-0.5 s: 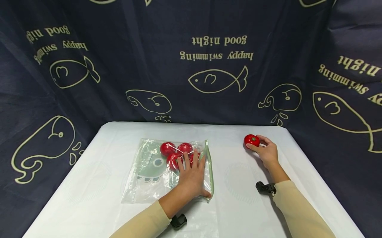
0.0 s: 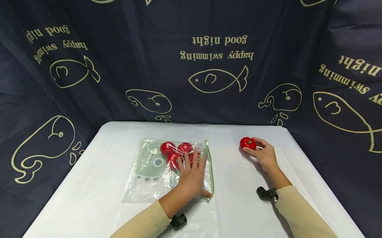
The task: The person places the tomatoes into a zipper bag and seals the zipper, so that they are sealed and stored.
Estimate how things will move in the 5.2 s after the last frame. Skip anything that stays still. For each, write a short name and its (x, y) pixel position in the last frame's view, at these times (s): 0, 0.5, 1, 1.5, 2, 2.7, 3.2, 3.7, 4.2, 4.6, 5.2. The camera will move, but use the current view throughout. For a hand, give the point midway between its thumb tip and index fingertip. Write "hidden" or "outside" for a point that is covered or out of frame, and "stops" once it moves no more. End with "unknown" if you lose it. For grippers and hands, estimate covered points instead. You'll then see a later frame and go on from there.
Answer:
red tomato: (248, 145) (246, 147) (242, 150) (240, 152) (238, 153) (230, 157) (225, 159) (220, 162) (216, 165) (213, 163) (209, 164)
right hand: (249, 143) (247, 147) (245, 149) (242, 151) (239, 153) (232, 156) (228, 160) (223, 163) (220, 166) (216, 164) (212, 164)

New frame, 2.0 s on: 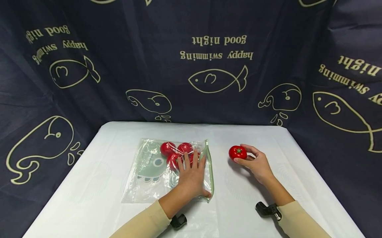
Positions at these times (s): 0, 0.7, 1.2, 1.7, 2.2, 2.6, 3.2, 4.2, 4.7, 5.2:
red tomato: (238, 153) (230, 157) (225, 159) (220, 162) (216, 165) (213, 163) (209, 164) (204, 162) (196, 162) hidden
right hand: (239, 153) (232, 156) (228, 160) (223, 163) (219, 166) (216, 164) (212, 164) (207, 165) stops

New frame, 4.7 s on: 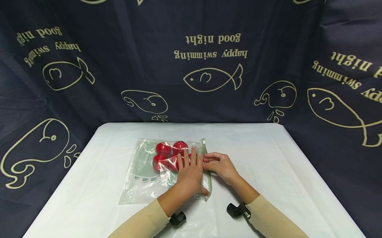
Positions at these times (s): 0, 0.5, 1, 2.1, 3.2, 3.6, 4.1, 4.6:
left hand: (206, 174) (206, 174) (206, 172) (207, 169) (203, 142) (204, 137) (204, 138) (204, 141)
right hand: (204, 162) (205, 162) (211, 164) (213, 182) (208, 192) (209, 191) stops

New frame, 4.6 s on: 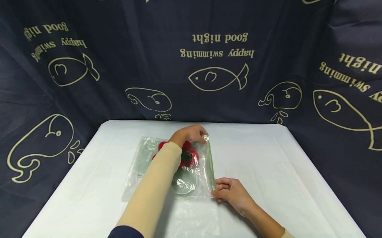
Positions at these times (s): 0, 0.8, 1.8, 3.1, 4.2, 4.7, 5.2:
red tomato: (192, 158) (194, 160) (199, 158) (200, 146) (196, 147) stops
clear zipper bag with green trim: (171, 168) (181, 168) (192, 169) (195, 161) (193, 160) stops
left hand: (207, 141) (204, 138) (192, 131) (180, 132) (169, 126) stops
right hand: (213, 189) (224, 184) (238, 153) (224, 120) (224, 124) (223, 122) (222, 121)

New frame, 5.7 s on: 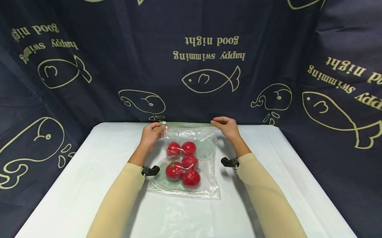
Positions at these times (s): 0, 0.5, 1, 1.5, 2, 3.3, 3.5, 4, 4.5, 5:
right hand: (213, 121) (199, 120) (180, 122) (169, 123) (165, 124) (169, 125) (170, 125) (173, 126) (178, 126) (182, 126)

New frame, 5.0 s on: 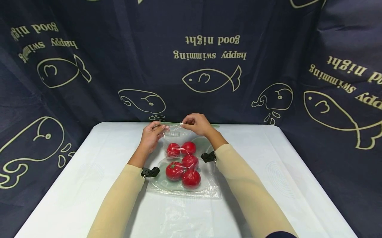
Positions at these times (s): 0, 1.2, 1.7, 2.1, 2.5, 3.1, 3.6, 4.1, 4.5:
right hand: (182, 126) (197, 126) (201, 126) (205, 126) (208, 125) (213, 124) (217, 123) stops

